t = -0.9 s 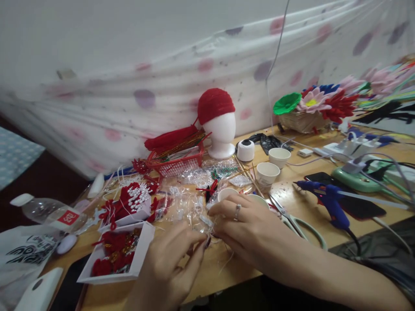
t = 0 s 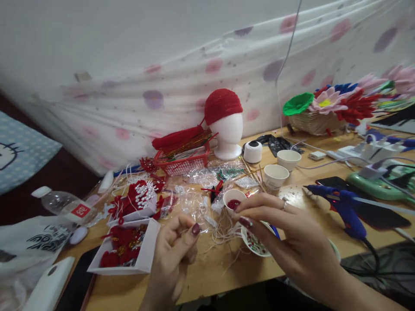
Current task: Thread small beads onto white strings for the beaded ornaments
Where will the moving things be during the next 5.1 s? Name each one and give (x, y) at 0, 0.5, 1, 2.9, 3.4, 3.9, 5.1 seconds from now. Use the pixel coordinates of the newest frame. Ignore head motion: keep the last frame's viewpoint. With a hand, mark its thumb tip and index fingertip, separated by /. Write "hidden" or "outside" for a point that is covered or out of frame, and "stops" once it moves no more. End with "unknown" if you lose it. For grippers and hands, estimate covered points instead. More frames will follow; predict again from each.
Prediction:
thin white string: (206, 228) (215, 219) (223, 225) (218, 233) hidden hidden hidden
left hand: (198, 224)/(191, 235) (221, 223)/(217, 227) (223, 229)/(228, 229) unknown
right hand: (246, 218)/(233, 225) (217, 223)/(218, 222) (221, 234)/(219, 247) (226, 232)/(227, 244) (230, 294)/(220, 303) outside unknown

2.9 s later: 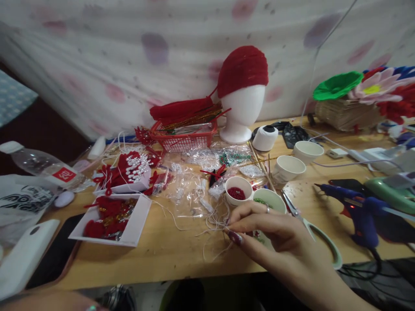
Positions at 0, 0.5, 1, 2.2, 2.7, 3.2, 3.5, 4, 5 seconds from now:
thin white string: (219, 228) hidden hidden hidden (224, 222) (226, 222) (225, 221) (225, 218) (218, 213)
small clear bead: hidden hidden hidden (192, 182) (224, 208) (223, 211) (222, 212) (224, 210) (218, 206)
right hand: (231, 230)/(230, 245) (227, 308)/outside outside unknown

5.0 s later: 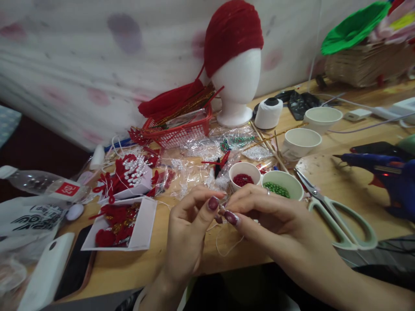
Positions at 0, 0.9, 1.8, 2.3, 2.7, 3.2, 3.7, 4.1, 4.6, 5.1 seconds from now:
thin white string: (221, 211) (220, 208) (212, 207) (250, 186) hidden hidden hidden (295, 55) hidden (164, 221)
small clear bead: (220, 203) (214, 204) (205, 201) hidden hidden hidden hidden hidden hidden hidden
left hand: (219, 197)/(222, 198) (208, 196)/(211, 208) (199, 193)/(203, 205) (170, 178)/(178, 188) (158, 175)/(187, 190) (196, 180)/(202, 197) (196, 188)/(199, 201) (121, 192)/(139, 195) unknown
right hand: (228, 214)/(225, 227) (229, 210)/(227, 221) (221, 212)/(220, 224) (243, 177)/(239, 181) unknown

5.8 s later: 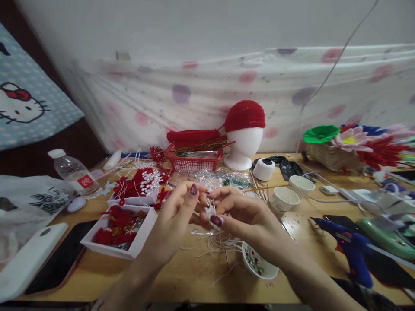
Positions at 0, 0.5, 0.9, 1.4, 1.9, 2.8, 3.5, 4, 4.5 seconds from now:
thin white string: (211, 207) (222, 216) (224, 215) (224, 214) (223, 210) (256, 183) (221, 211) (222, 213) (221, 210)
left hand: (202, 187)/(208, 195) (223, 205)/(215, 221) (223, 207)/(215, 222) (222, 207)/(215, 222) (216, 206)/(212, 219) (198, 210)/(191, 222) (216, 203)/(226, 204) (225, 218)/(219, 226) (217, 214)/(211, 225)
right hand: (213, 219)/(216, 224) (226, 207)/(227, 213) (226, 206)/(223, 207) (228, 204)/(224, 209) (230, 202)/(226, 207) (260, 182)/(257, 194) (223, 210)/(221, 216) (222, 213)/(224, 217) (229, 205)/(231, 213)

